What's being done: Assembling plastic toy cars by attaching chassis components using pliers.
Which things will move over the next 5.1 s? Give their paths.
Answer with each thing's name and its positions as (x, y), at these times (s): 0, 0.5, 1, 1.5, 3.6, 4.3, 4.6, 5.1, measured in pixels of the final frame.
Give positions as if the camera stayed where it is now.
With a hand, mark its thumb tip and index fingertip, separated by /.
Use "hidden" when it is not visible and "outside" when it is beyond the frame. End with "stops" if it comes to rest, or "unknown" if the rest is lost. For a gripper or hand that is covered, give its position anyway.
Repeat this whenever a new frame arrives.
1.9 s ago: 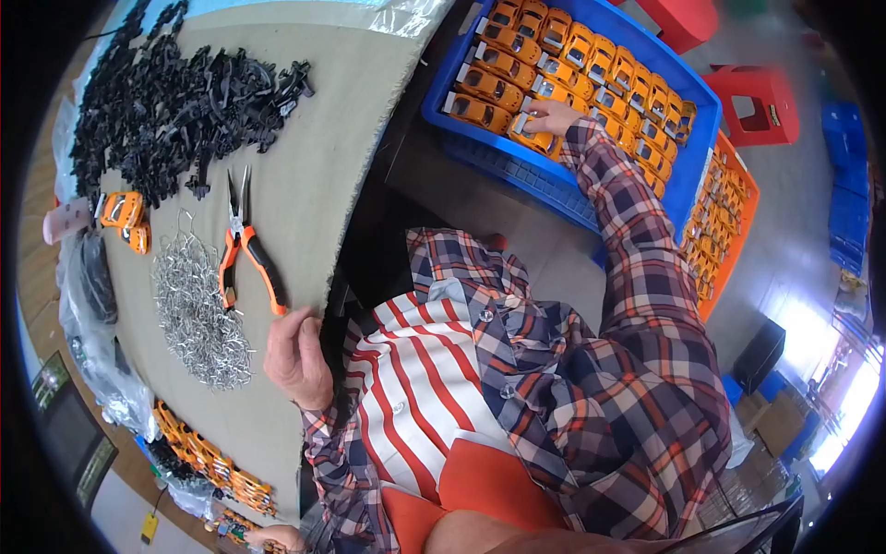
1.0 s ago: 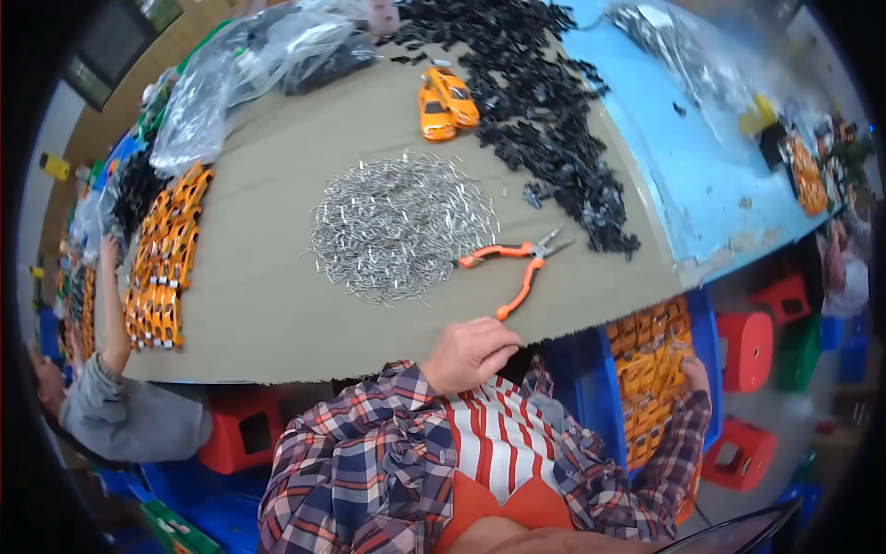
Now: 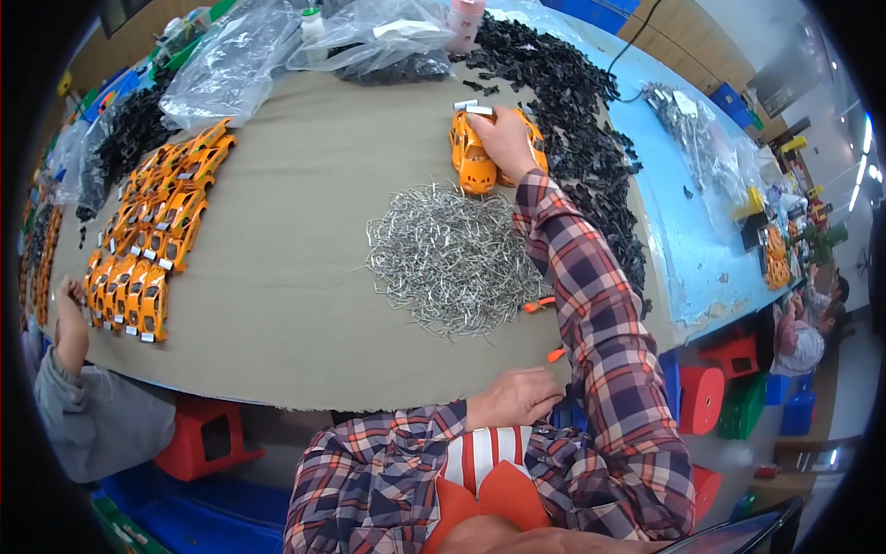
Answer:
pair of orange toy car shells: (644, 370) (644, 370) (644, 370) (644, 370) (613, 360) (587, 366) (606, 365) (700, 349)
orange toy car shell: hidden hidden (607, 401) (575, 403) (585, 408) (585, 408) (585, 408) hidden
left hand: (556, 400)/(555, 394) (543, 391)/(554, 387) (537, 385)/(548, 383) (539, 378)/(547, 375) (562, 387)/(559, 389) (551, 391)/(548, 388) (526, 369)/(526, 362) (414, 282)/(420, 258)
right hand: (474, 121)/(484, 113) (672, 343)/(677, 339) (578, 431)/(582, 428) (546, 428)/(548, 429) (595, 366)/(605, 356) (573, 375)/(589, 357) (608, 368)/(609, 356) (712, 362)/(706, 322)

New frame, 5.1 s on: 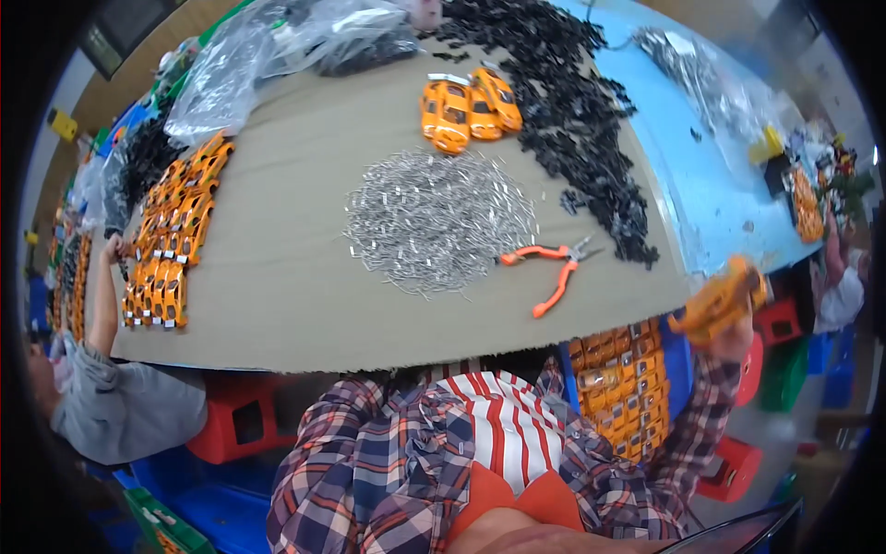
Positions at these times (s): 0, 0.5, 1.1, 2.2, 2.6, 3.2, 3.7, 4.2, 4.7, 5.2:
pair of orange toy car shells: (720, 301) (399, 105) stops
orange toy car shell: hidden hidden hidden (602, 374) (556, 354) (547, 354) (562, 361) (586, 352) (342, 112) (372, 120)
pair of orange toy car shells: hidden hidden hidden hidden hidden hidden hidden hidden (612, 358) (631, 247)
left hand: (394, 242)/(402, 220) (337, 235)/(344, 216) (403, 272)/(412, 258) (547, 356)/(553, 338) (563, 332)/(567, 342) (552, 321)/(559, 338) (574, 349)/(573, 355) (591, 361)/(587, 331) (362, 95)/(339, 103) (369, 95)/(361, 110)
right hand: (734, 315)/(725, 269) (387, 85)/(396, 88) (479, 82)/(485, 49) (595, 386)/(602, 370) (589, 353)/(589, 344) (591, 337)/(602, 329) (566, 342)/(577, 328) (568, 354)/(576, 333) (603, 361)/(596, 345) (648, 256)/(632, 221)

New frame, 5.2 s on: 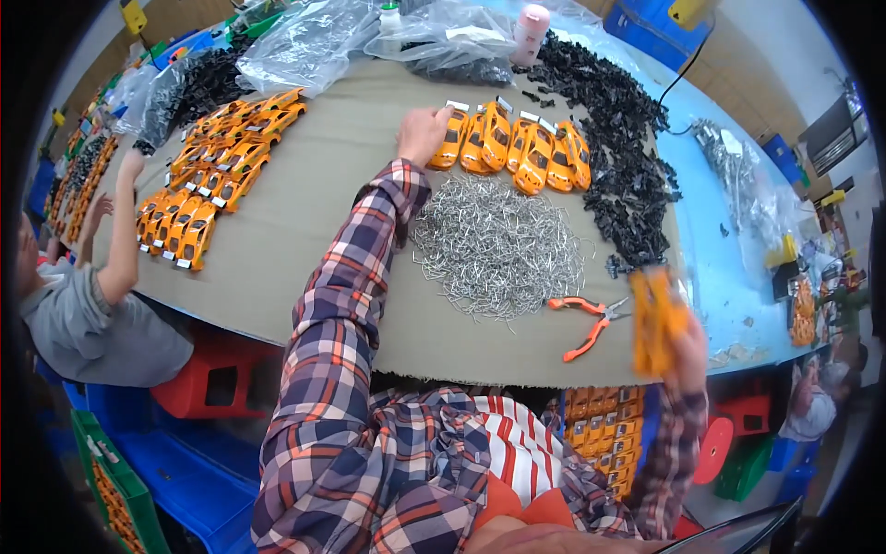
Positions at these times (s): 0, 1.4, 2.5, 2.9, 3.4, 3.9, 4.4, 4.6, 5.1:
pair of orange toy car shells: (656, 321) (440, 113) (457, 123) stops
orange toy car shell: hidden hidden (626, 390) (575, 404) (577, 405) (572, 408) (584, 422) (602, 418) (381, 152)
left hand: (455, 112)/(439, 122) (456, 110)/(442, 82) (580, 416)/(583, 399) (580, 393)/(575, 398) (580, 395)/(578, 399) (576, 397)/(576, 401) (587, 433)/(587, 424) (607, 435)/(614, 416) (429, 108)/(442, 116)
right hand: (672, 332)/(663, 299) (600, 414)/(602, 412) (617, 397)/(628, 395) (599, 391)/(603, 388) (591, 383)/(597, 382) (595, 389)/(604, 383) (566, 382)/(580, 374) (576, 387)/(581, 381) (573, 403)/(580, 388)

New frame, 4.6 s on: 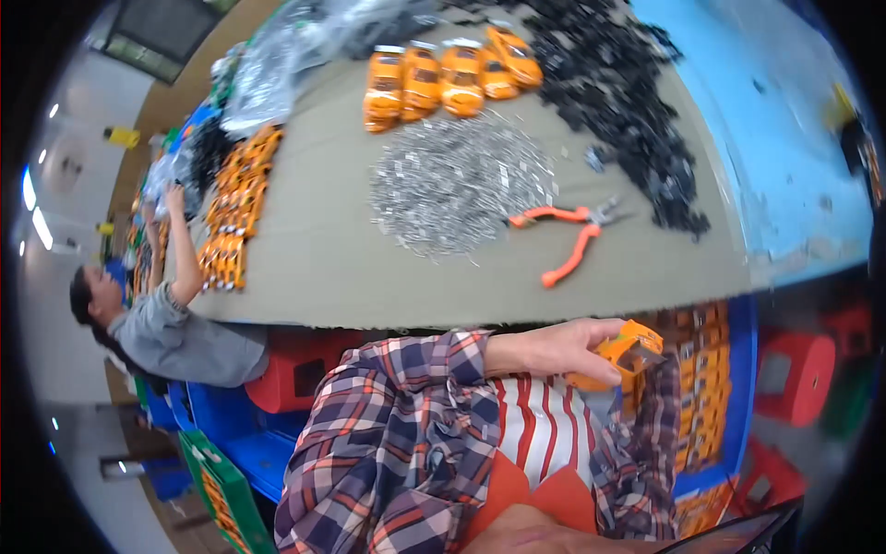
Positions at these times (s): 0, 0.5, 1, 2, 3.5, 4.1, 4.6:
orange toy car shell: (617, 355) (303, 147) (356, 101) (363, 89) stops
pair of orange toy car shells: hidden hidden (657, 333) (735, 362) (451, 56) (460, 55) (435, 50)
left hand: (618, 379)/(640, 350) (340, 88)/(364, 85) (356, 79)/(358, 85) (320, 99)/(317, 90) (477, 43)/(453, 20) (485, 68)/(485, 36) (558, 391)/(580, 375)
right hand: (642, 312)/(651, 303) (642, 331)/(650, 312) (645, 312)/(652, 295) (755, 364)/(753, 345) (554, 2)/outside (642, 337)/(648, 333) (610, 313)/(623, 314)

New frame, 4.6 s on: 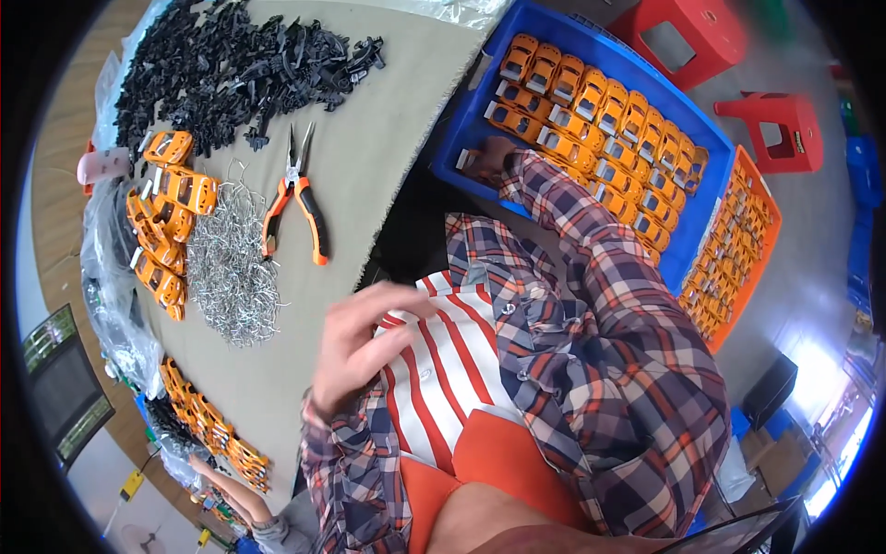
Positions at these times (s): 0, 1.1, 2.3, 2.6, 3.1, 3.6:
pair of orange toy car shells: (483, 165) (468, 189) (164, 297) (160, 284) (152, 299) (155, 304)
orange toy car shell: hidden hidden (568, 158) (562, 56) (163, 140) (164, 152)
left hand: (405, 334)/(412, 298) (488, 217)/(473, 180) (146, 304)/(155, 310) (141, 292)/(142, 302) (135, 296)/(127, 306) (227, 199)/(213, 183)
right hand: (466, 169)/(478, 155) (509, 159)/(513, 151) (546, 141)/(540, 129) (526, 17)/(487, 16) (112, 154)/(118, 158) (122, 167)/(132, 157)

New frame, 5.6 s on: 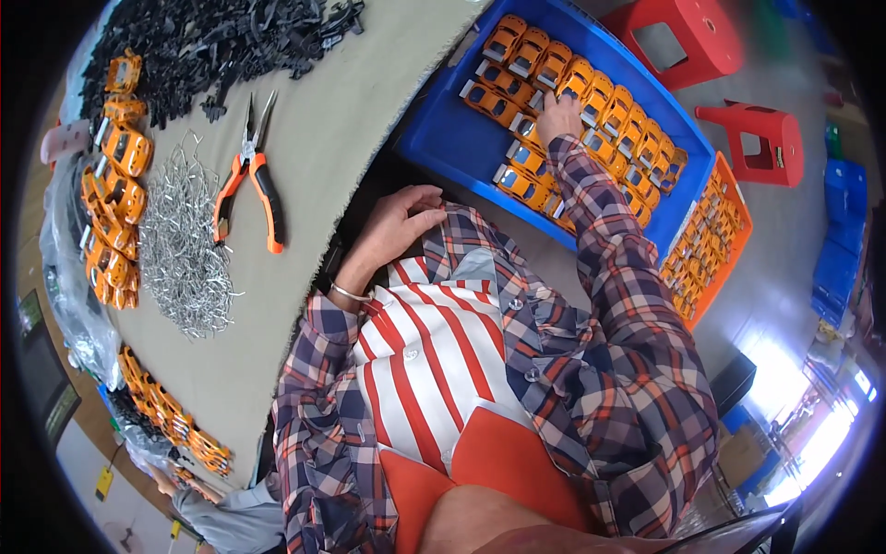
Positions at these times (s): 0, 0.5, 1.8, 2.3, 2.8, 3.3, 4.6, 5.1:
pair of orange toy car shells: (554, 111) (549, 109) (540, 129) (470, 156) (281, 214) (88, 237) (108, 216) (101, 218)
orange toy car shell: hidden hidden hidden hidden hidden (548, 146) (157, 91) (123, 137)
left hand: (441, 216)/(436, 193) (433, 205)/(435, 188) (434, 197)/(438, 183) (494, 164)/(477, 128) (292, 253)/(279, 147) (71, 221)/(83, 216) (82, 196)/(81, 197) (89, 212)/(83, 220)
right hand: (547, 113)/(549, 100) (540, 110)/(548, 95) (520, 138)/(531, 115) (494, 125)/(470, 107) (516, 161)/(518, 133) (534, 142)/(533, 122) (86, 143)/(89, 107) (529, 136)/(529, 129)

